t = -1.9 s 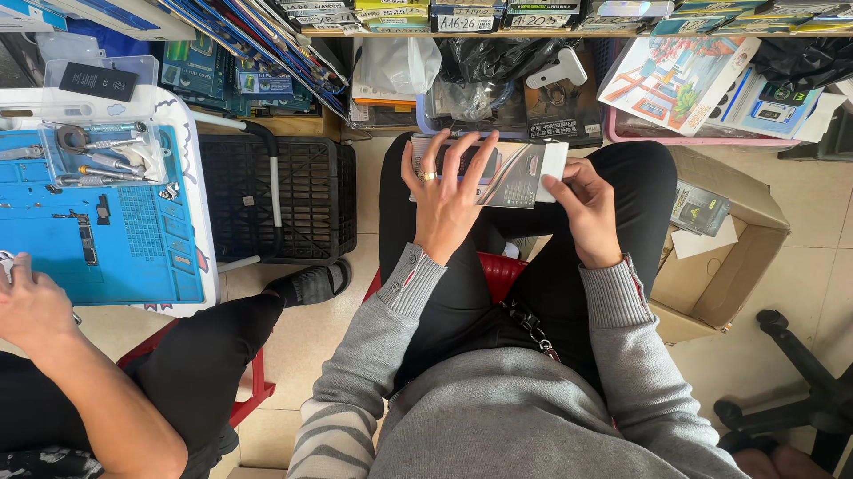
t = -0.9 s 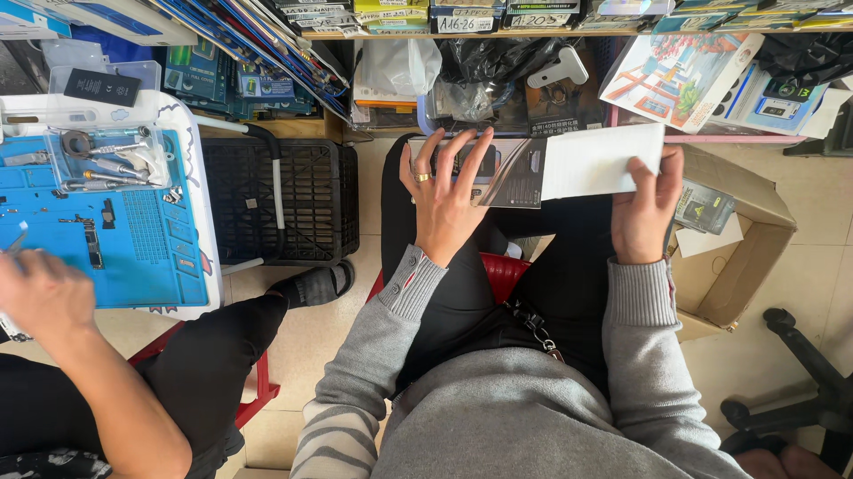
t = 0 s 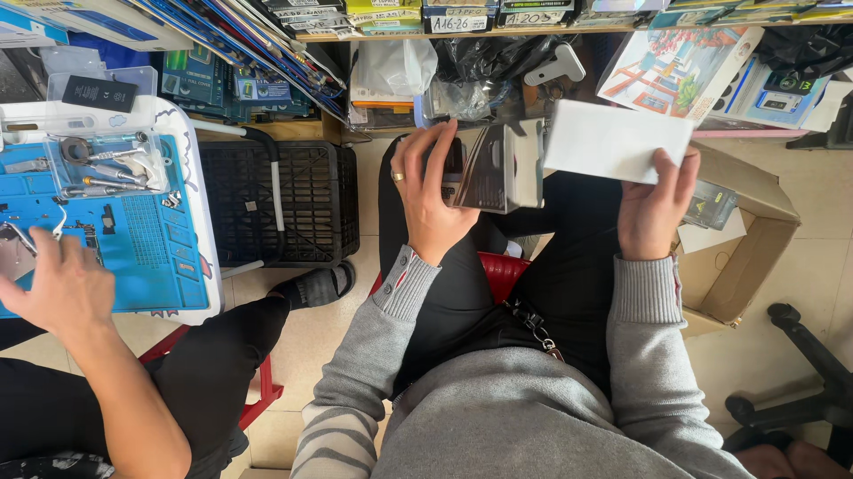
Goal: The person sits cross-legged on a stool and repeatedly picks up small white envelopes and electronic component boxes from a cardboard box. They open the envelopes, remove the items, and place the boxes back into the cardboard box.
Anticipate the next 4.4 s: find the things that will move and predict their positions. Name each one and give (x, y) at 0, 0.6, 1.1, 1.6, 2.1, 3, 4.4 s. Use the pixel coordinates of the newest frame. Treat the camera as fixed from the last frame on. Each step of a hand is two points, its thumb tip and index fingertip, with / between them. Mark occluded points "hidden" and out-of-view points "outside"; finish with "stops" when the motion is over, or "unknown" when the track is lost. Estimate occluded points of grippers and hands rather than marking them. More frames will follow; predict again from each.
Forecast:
dark printed screen protector box: (488, 168) (504, 166) (534, 200) (537, 247) (542, 248) (538, 200) (522, 210)
stack of white envelopes: (617, 142) (602, 154) (579, 156) (556, 186) (556, 187) (521, 142) (530, 165)
left hand: (482, 168)/(452, 126) (520, 200)/(457, 127) (552, 247)/(513, 172) (532, 295)/(535, 220) (542, 292)/(555, 219) (550, 242)/(521, 162) (533, 217)/(518, 174)
right hand: (659, 154)/(670, 153) (637, 154)/(662, 129) (573, 183)/(585, 144) (567, 182)/(567, 158) (567, 179)/(563, 156) (585, 188)/(587, 185) (561, 205)/(564, 198)

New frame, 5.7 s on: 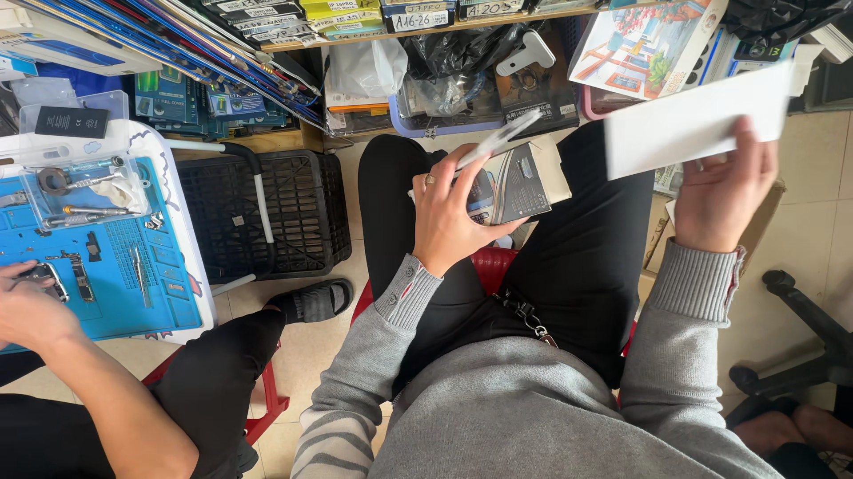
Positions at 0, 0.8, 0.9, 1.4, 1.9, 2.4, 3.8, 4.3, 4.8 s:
dark printed screen protector box: (507, 186) (521, 220) (521, 219) (516, 222) (519, 226) (486, 184) (567, 144) (741, 214) (707, 262)
stack of white envelopes: (496, 140) (534, 158) (537, 160) (553, 163) (561, 169) (562, 171) (502, 175) (479, 167) (479, 167)
left hand: (522, 218)/(485, 151) (521, 264)/(528, 192) (522, 261)/(531, 195) (518, 254)/(531, 202) (518, 254)/(536, 204) (477, 147)/(492, 154) (491, 179)/(498, 161) (467, 166)/(472, 149) (469, 167)/(470, 150)
right hand: (742, 126)/(753, 119) (566, 154)/(555, 159) (554, 158)/(550, 157) (559, 150)/(561, 153) (575, 140)/(575, 137) (588, 140)/(589, 121) (569, 146)/(572, 139) (753, 232)/(750, 232) (712, 284)/(694, 294)

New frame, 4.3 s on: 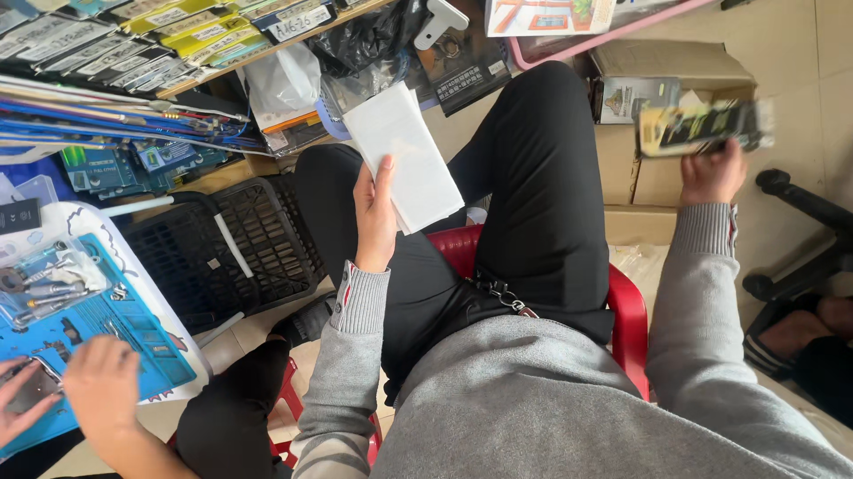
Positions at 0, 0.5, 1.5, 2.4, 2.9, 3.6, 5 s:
dark printed screen protector box: (701, 128) (689, 181) (681, 221) stops
stack of white envelopes: (403, 158) (402, 158) (452, 237) (438, 250) (438, 242) stops
left hand: (387, 162)/(392, 141) (388, 163)/(391, 142) (412, 223)/(464, 207) (430, 249)/(462, 233) (428, 235)/(457, 219) (433, 231)/(477, 225) (429, 211)/(483, 214)
right hand: (721, 142)/(718, 143) (700, 202)/(686, 216) (464, 201)/(462, 181) (464, 199)/(463, 177) (479, 154)/(474, 175) (465, 184)/(472, 177) (499, 158)/(498, 161)

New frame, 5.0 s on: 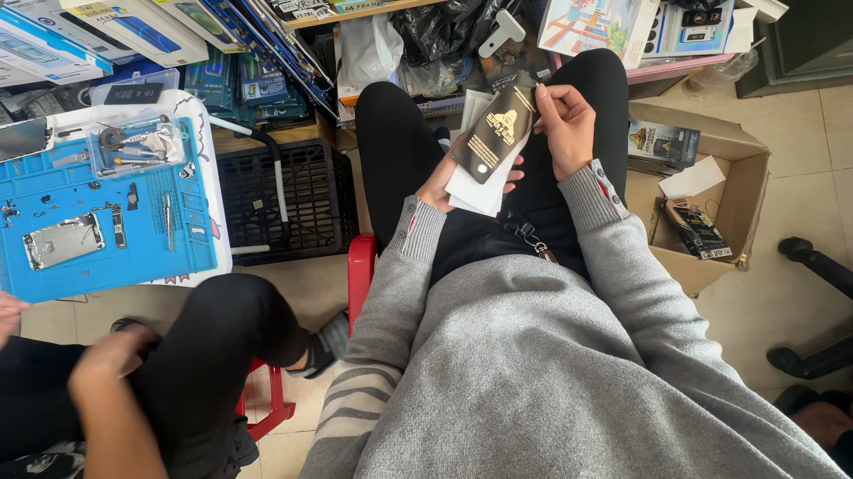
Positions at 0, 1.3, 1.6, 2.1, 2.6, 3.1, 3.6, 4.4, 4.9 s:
stack of white envelopes: (478, 166) (471, 146) (469, 143) (435, 136) (464, 143) (448, 137) (424, 137) (459, 139) (465, 144)
plain white envelope: (480, 180) (473, 179) (472, 176) (456, 164) (469, 181) (462, 171) (446, 161) (465, 178) (468, 185)
black and gold screen protector: (497, 130) (494, 135) (490, 129) (453, 112) (485, 126) (467, 115) (437, 114) (479, 122) (490, 131)
left hand: (474, 129)/(518, 147) (474, 130)/(505, 143) (466, 125)/(493, 129) (430, 109)/(463, 108) (461, 124)/(500, 133) (442, 117)/(478, 110) (414, 118)/(444, 110) (451, 120)/(493, 123) (464, 127)/(504, 135)
right hand: (540, 90)/(538, 98) (513, 109)/(518, 64) (489, 133)/(489, 87) (455, 182)/(443, 146) (509, 115)/(510, 75) (474, 155)/(463, 116) (458, 181)/(441, 155) (506, 119)/(499, 82) (510, 116)/(512, 70)

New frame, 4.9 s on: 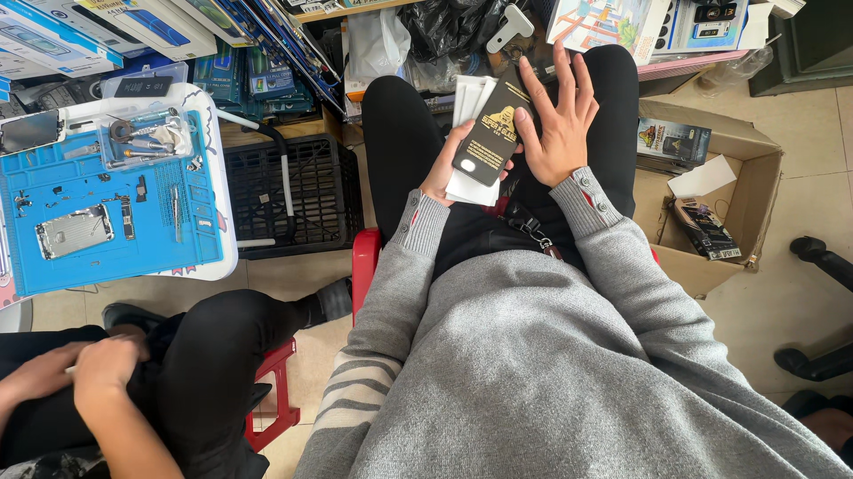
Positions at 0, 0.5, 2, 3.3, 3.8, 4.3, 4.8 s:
stack of white envelopes: (472, 138) (465, 134) (459, 130) (468, 126) (458, 119) stops
plain white envelope: (475, 180) (472, 171) (485, 141) (503, 151) (499, 146) (499, 152) (500, 155)
black and gold screen protector: (497, 125) (487, 121) (519, 113) (568, 55) (570, 57) (540, 80) (531, 90)
left hand: (471, 121)/(511, 130) (462, 116)/(487, 116) (485, 117)/(472, 121) (501, 145)/(486, 151) (492, 133)/(490, 120) (491, 134)/(492, 120) (493, 136)/(494, 125)
right hand: (518, 110)/(521, 63) (477, 150)/(470, 101) (534, 100)/(538, 110) (574, 72)/(602, 47) (578, 70)/(582, 61) (544, 89)/(546, 83) (544, 91)/(555, 73)

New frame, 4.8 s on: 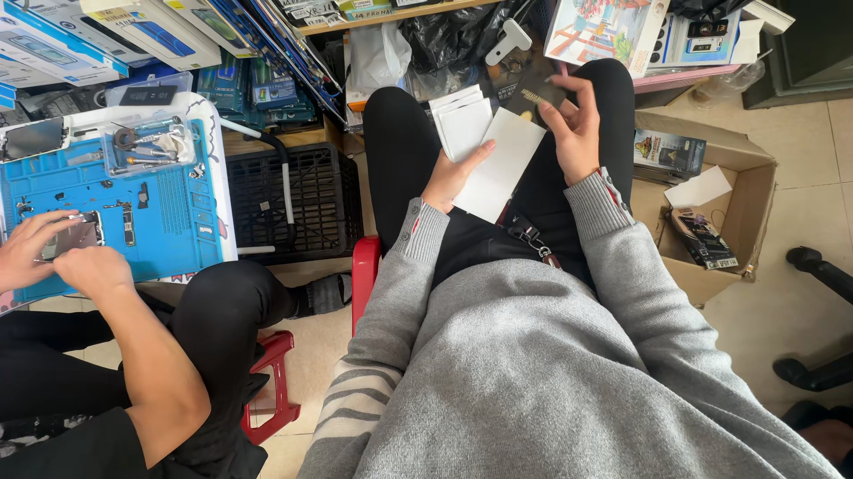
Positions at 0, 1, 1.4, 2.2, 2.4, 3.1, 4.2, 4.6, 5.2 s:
stack of white envelopes: (462, 129) (453, 142) (455, 142) (454, 144) (458, 143) (476, 155) (490, 168) (489, 171) (477, 161)
plain white envelope: (500, 165) (663, 100) (695, 223) (700, 222) (708, 194) stops
purple screen protector: hidden hidden hidden hidden hidden hidden (513, 121) (521, 112) (542, 110)
left hand: (493, 147)/(494, 136) (479, 124)/(471, 122) (478, 128)/(471, 122) (470, 125)/(469, 123) (467, 124)/(469, 125) (493, 149)/(496, 137) (488, 136)/(519, 152) (487, 138)/(518, 168) (471, 128)/(504, 154)
right hand: (543, 103)/(554, 86) (699, 91)/(712, 84) (703, 223)/(708, 227) (693, 241)/(689, 247) (667, 197)/(664, 202) (510, 126)/(504, 117) (531, 113)/(532, 121) (536, 109)/(544, 116) (579, 91)/(581, 102)

